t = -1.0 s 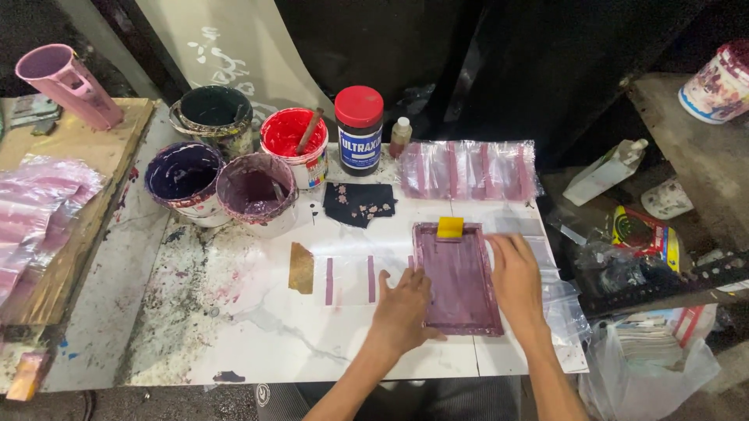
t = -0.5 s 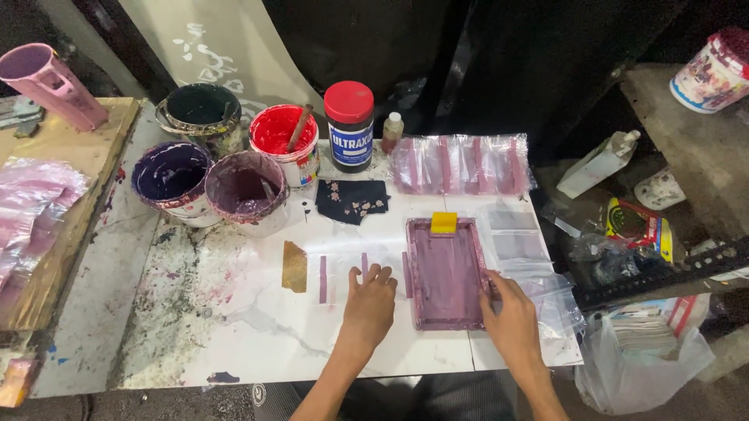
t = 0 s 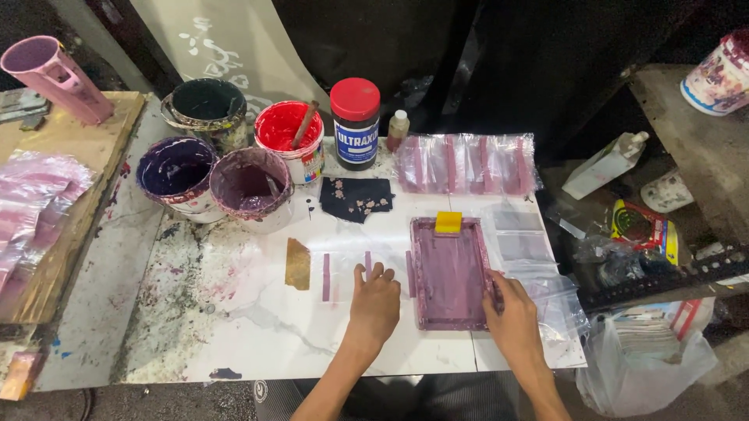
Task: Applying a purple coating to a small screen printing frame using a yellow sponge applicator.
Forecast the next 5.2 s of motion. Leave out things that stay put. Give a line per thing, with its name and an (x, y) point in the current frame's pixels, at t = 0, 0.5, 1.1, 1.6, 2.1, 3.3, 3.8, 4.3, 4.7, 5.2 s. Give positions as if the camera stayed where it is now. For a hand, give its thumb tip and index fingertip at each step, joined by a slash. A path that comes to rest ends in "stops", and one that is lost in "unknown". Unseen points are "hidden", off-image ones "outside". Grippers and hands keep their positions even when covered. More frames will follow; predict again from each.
purple screen printing frame: (451, 274) (451, 274) (451, 274) (451, 274) (451, 274) (452, 272) (406, 269) (288, 300) (262, 296) (258, 294)
yellow sponge applicator: (448, 222) (448, 222) (448, 222) (448, 222) (448, 222) (448, 221) (405, 211) (286, 241) (261, 239) (259, 239)
left hand: (381, 295)/(390, 300) (386, 295)/(391, 299) (384, 295)/(392, 302) (385, 295)/(393, 302) (387, 294)/(394, 300) (408, 282)/(410, 277) (367, 269)/(370, 268) (246, 287)/(253, 320) (215, 283)/(227, 306) (219, 276)/(206, 270)
right hand: (487, 298)/(488, 269) (487, 298)/(488, 268) (486, 298)/(486, 268) (487, 297)/(487, 268) (487, 297)/(486, 268) (487, 293)/(491, 266) (440, 292)/(439, 270) (322, 322)/(321, 309) (288, 321)/(290, 306) (331, 297)/(316, 282)

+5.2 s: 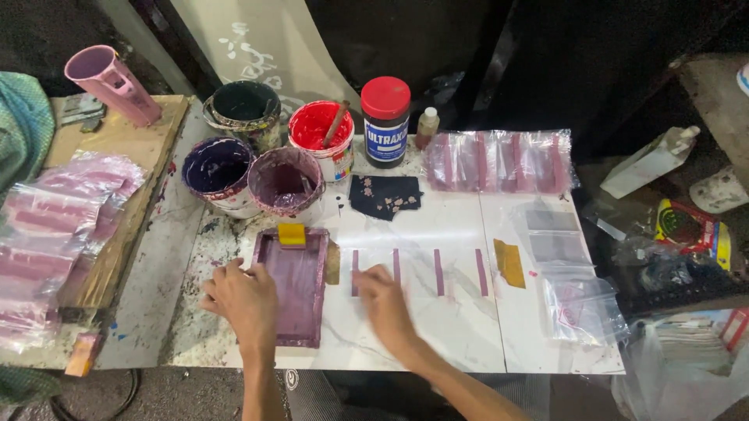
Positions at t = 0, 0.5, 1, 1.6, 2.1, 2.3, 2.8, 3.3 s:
clear plastic strip with purple stripes: (418, 271) (418, 271) (418, 271) (418, 271) (436, 260) (429, 260) (436, 262) (450, 267)
left hand: (255, 270)/(243, 264) (358, 265)/(350, 237) (399, 277)/(405, 244) (423, 290)/(431, 259) (401, 270)/(426, 237) (380, 271)/(408, 233) (352, 263)/(367, 236) (361, 269)/(364, 244)
right hand: (360, 294)/(346, 278) (492, 253)/(490, 244) (494, 258)/(490, 254) (491, 255)/(494, 247) (501, 256)/(503, 257) (504, 252)/(507, 256) (515, 250)/(521, 250) (513, 268)/(522, 263)

